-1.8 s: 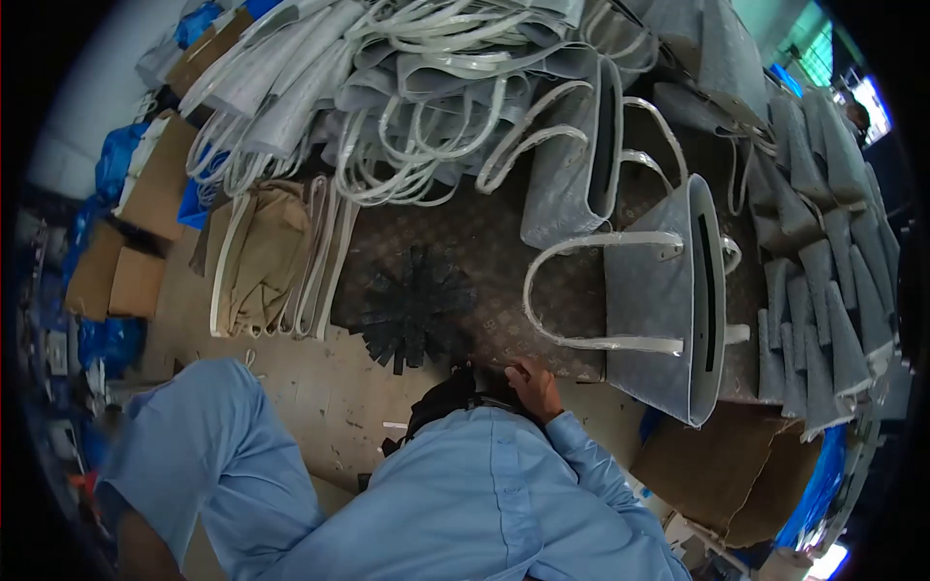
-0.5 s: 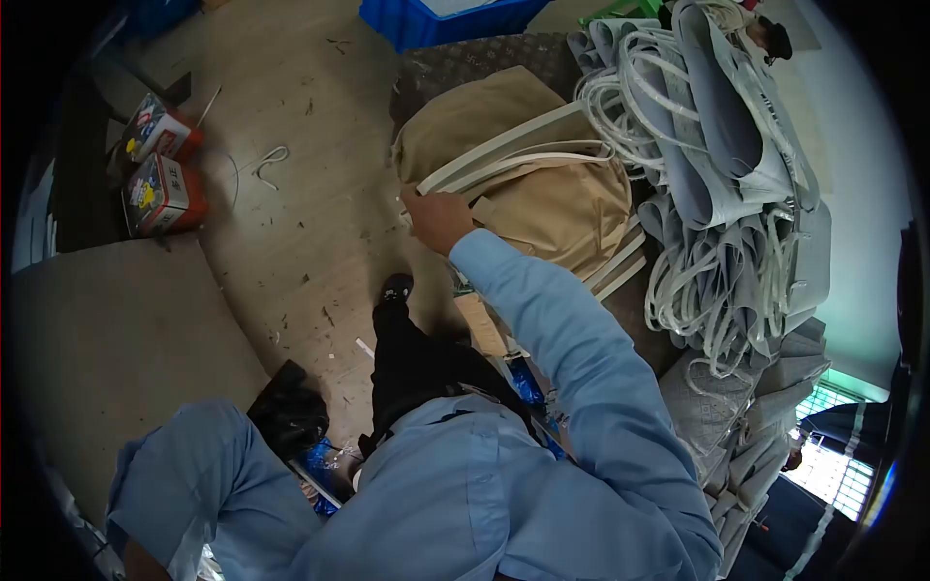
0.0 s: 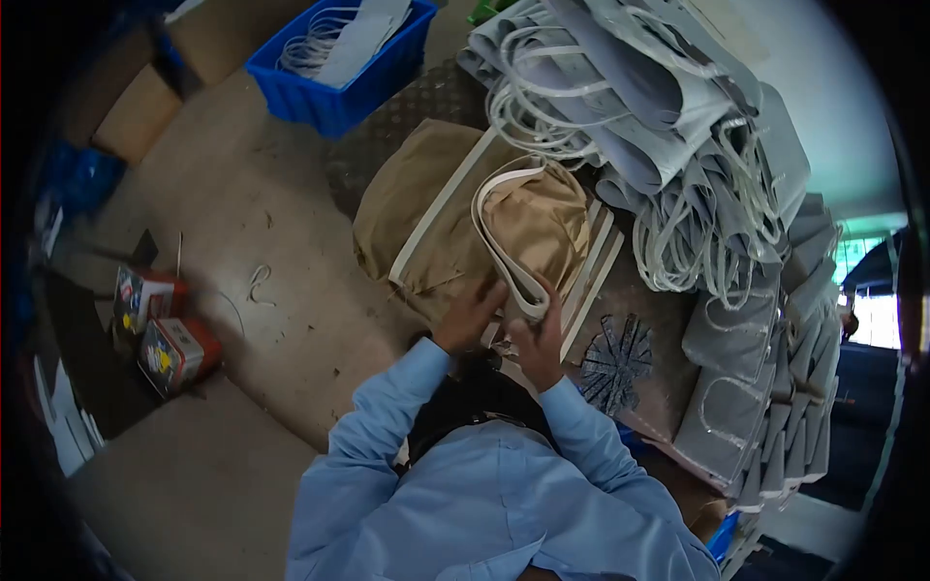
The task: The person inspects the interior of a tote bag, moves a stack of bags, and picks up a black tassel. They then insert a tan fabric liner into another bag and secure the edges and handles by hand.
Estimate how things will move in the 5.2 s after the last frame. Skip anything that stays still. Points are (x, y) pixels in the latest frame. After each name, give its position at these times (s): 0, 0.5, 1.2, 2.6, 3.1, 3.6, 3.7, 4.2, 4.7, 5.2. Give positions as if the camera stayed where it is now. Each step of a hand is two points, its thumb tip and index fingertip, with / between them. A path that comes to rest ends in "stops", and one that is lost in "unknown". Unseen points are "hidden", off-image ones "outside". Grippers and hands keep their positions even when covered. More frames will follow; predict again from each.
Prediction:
tan fabric liner with white trim: (535, 229) (731, 332) (673, 536) (749, 423) (762, 424) (756, 394) (766, 405) (757, 402) (764, 418) (761, 426)
gray patterned tote bag: (724, 424) (724, 424) (724, 424) (724, 424) (724, 424) (724, 424) (738, 444) (748, 431) (747, 439) (739, 457)
left hand: (497, 288)/(493, 267) (502, 281)/(497, 236) (669, 532)/(667, 526) (735, 442)/(746, 439) (760, 438)/(760, 428) (730, 421)/(729, 416) (747, 446)/(743, 434) (729, 476)/(734, 468) (779, 399)/(779, 377) (753, 427)/(758, 405)
right hand: (523, 312)/(539, 283) (761, 444)/(767, 429) (658, 564)/(698, 552) (770, 443)/(772, 427) (763, 447)/(772, 433) (755, 437)/(758, 430) (756, 434)/(759, 431) (756, 433)/(755, 431) (752, 447)/(755, 438) (757, 443)/(760, 430)

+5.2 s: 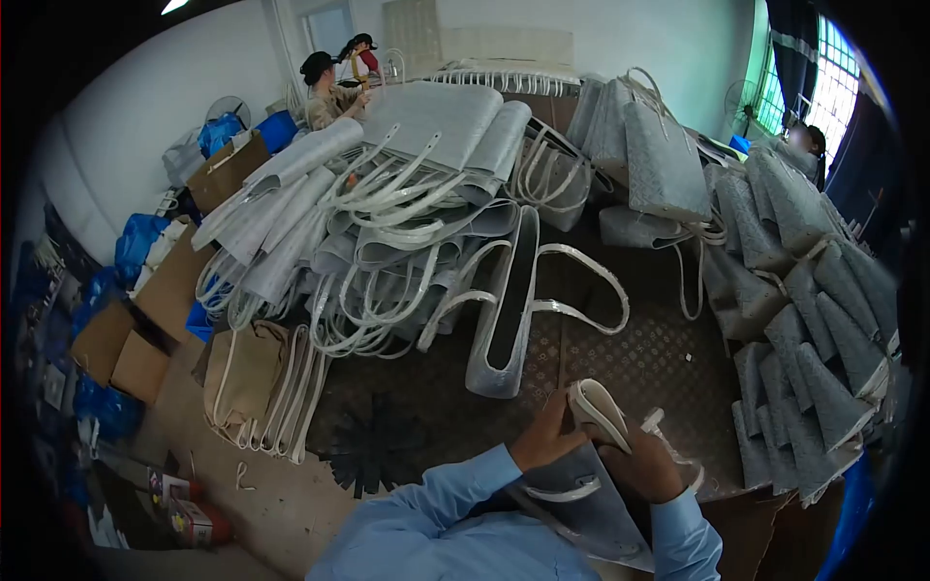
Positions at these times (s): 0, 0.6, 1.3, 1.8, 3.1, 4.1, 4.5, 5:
tan fabric liner with white trim: (600, 418) (600, 459) (592, 464) (593, 463) (586, 451) (583, 452) (578, 455) (576, 446)
gray patterned tote bag: (584, 494) (600, 479) (599, 472) (603, 466) (603, 450) (584, 435) (580, 430) (587, 435)
left hand: (591, 428)/(587, 388) (571, 431)/(578, 410) (570, 440)/(581, 418) (579, 445)/(584, 421) (565, 448)/(580, 422) (570, 459)/(578, 426) (575, 455)/(580, 425) (570, 439)/(578, 423)
right hand: (606, 452)/(610, 425) (602, 479)/(613, 485) (597, 485)/(603, 492) (596, 485)/(601, 489) (584, 468)/(599, 443) (585, 468)/(590, 463) (586, 475)/(586, 465) (583, 467)/(586, 462)

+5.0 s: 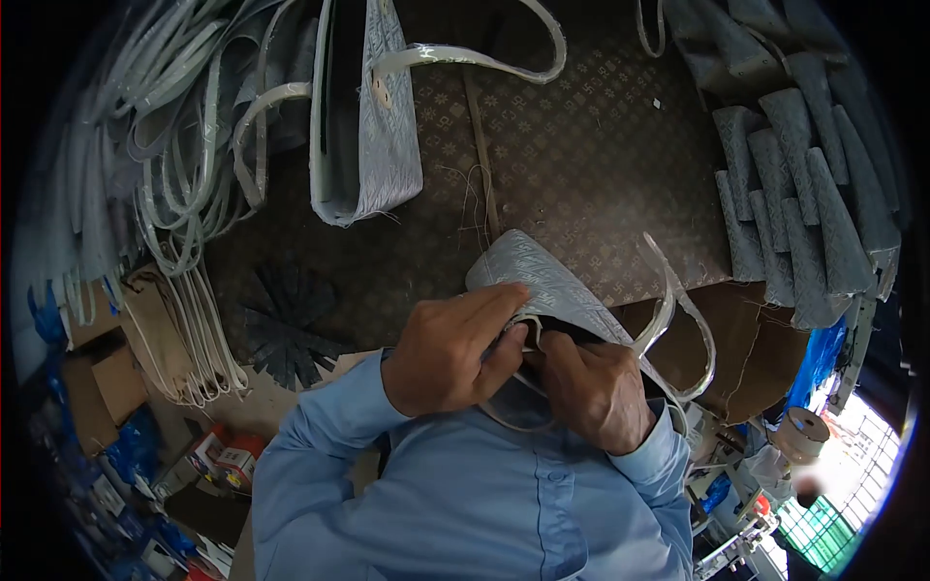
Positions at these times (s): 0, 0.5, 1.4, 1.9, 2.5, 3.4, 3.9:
tan fabric liner with white trim: (532, 334) (534, 333) (658, 245) (619, 248) (590, 284) (595, 283) (599, 298)
gray patterned tote bag: (549, 308) (579, 368) (627, 266) (596, 246) (561, 266) (577, 274) (575, 280)
left hand: (519, 330)/(527, 291) (517, 327)/(491, 311) (515, 364)/(526, 310) (485, 364)/(501, 346) (504, 367)/(514, 351) (490, 347)/(510, 341) (505, 365)/(528, 362)
right hand: (551, 363)/(555, 360) (554, 354)/(559, 347) (575, 360)/(589, 289) (581, 345)/(603, 311) (579, 330)/(601, 310) (510, 367)/(528, 352) (526, 370)/(537, 361)

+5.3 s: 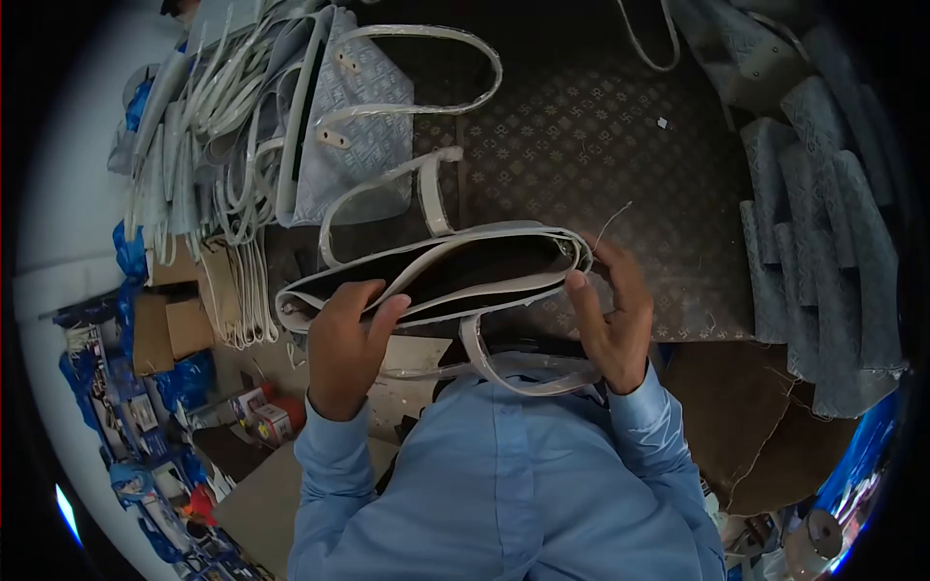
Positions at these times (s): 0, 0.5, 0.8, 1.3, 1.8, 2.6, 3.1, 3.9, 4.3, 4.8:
tan fabric liner with white trim: (443, 276) (483, 291) (494, 289) (521, 298) (545, 264) (549, 261) (546, 260) (465, 292) (526, 286) (529, 289)
gray patterned tote bag: (443, 283) (423, 280) (434, 287) (441, 296) (458, 269) (460, 275) (459, 263) (482, 267) (472, 264) (469, 263)
left hand: (416, 305)/(389, 281) (497, 334)/(471, 276) (494, 341)/(507, 256) (505, 331)/(496, 269) (558, 314)/(563, 245) (564, 298)/(556, 269) (537, 268)/(536, 248) (456, 271)/(466, 260) (503, 284)/(510, 263) (518, 290)/(519, 263)
right hand: (579, 274)/(586, 240) (556, 284)/(541, 244) (502, 251)/(516, 239) (509, 195)/(518, 209) (583, 288)/(591, 248) (572, 277)/(586, 260) (547, 304)/(589, 254) (572, 298)/(580, 270) (550, 304)/(567, 271) (549, 300)/(565, 266)

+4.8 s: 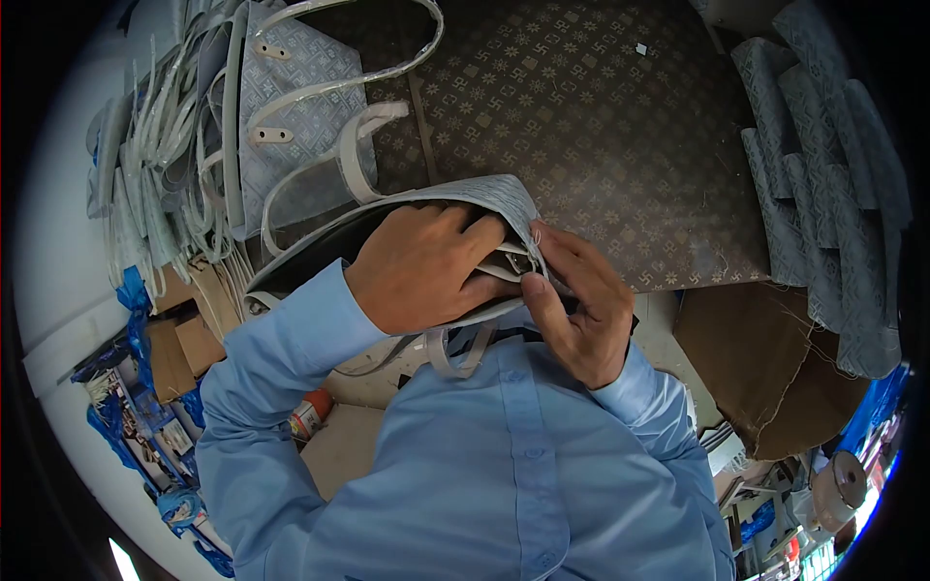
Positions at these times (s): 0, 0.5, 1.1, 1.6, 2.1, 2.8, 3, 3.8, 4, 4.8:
tan fabric liner with white trim: (501, 269) (502, 263) (497, 257) (489, 254) (422, 265) (446, 271) (450, 275) (318, 300) (340, 289) (344, 292)
gray patterned tote bag: (421, 254) (416, 244) (407, 236) (390, 246) (369, 267) (371, 302) (371, 304) (349, 299) stops
left hand: (489, 273)/(484, 240) (497, 279)/(481, 239) (501, 278)/(475, 232) (497, 284)/(476, 232) (412, 293)/(396, 246) (446, 257)/(434, 240) (453, 252)/(436, 244) (451, 269)/(435, 250) (500, 307)/(468, 286) (510, 298)/(502, 288)
right hand: (526, 282)/(540, 236) (528, 283)/(539, 240) (517, 275)/(528, 238) (512, 254)/(533, 256) (508, 250)/(527, 256) (509, 258)/(522, 252) (497, 262)/(512, 255) (487, 239)/(447, 188) (502, 243)/(440, 179) (514, 248)/(476, 253)

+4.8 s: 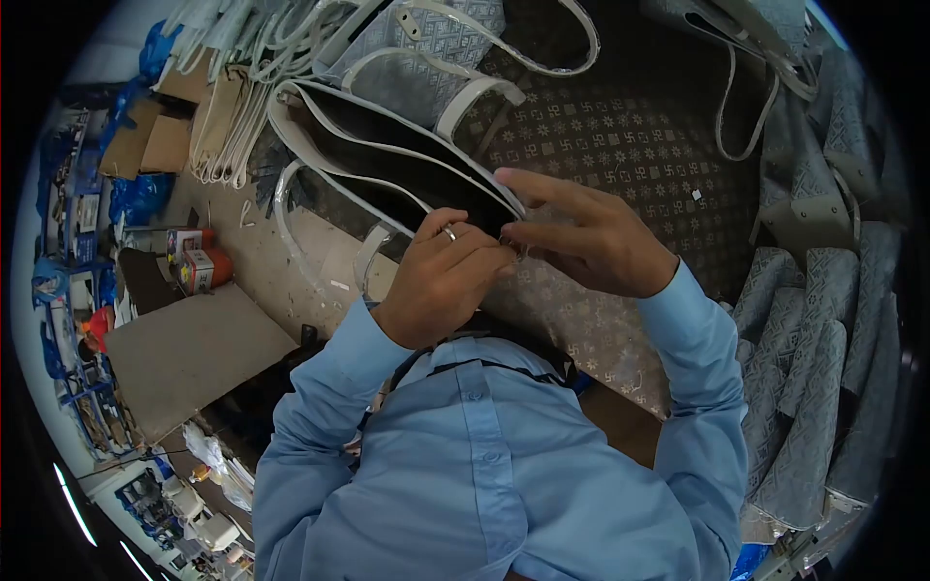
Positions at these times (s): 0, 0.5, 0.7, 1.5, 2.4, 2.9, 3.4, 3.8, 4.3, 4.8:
tan fabric liner with white trim: (392, 171) (351, 158) (353, 175) (402, 182) (408, 204) (463, 211) (419, 200) (409, 197) stops
gray patterned tote bag: (392, 177) (352, 172) (353, 197) (397, 198) (402, 212) (435, 218) (409, 209) (400, 204) stops
left hand: (504, 272)/(507, 259) (456, 256)/(453, 243) (288, 128)/(283, 120) (293, 147)/(315, 134) (319, 183)/(328, 165) (408, 206)/(436, 211) (357, 199)/(393, 207) (352, 201)/(386, 212) (346, 216)/(383, 217) (378, 233)/(373, 213)
right hand: (534, 240)/(514, 220) (527, 270)/(504, 261) (502, 276)/(493, 255) (561, 275)/(566, 253) (552, 304)/(568, 258) (534, 301)/(555, 266) (527, 290)/(535, 250) (485, 277)/(470, 232) stops

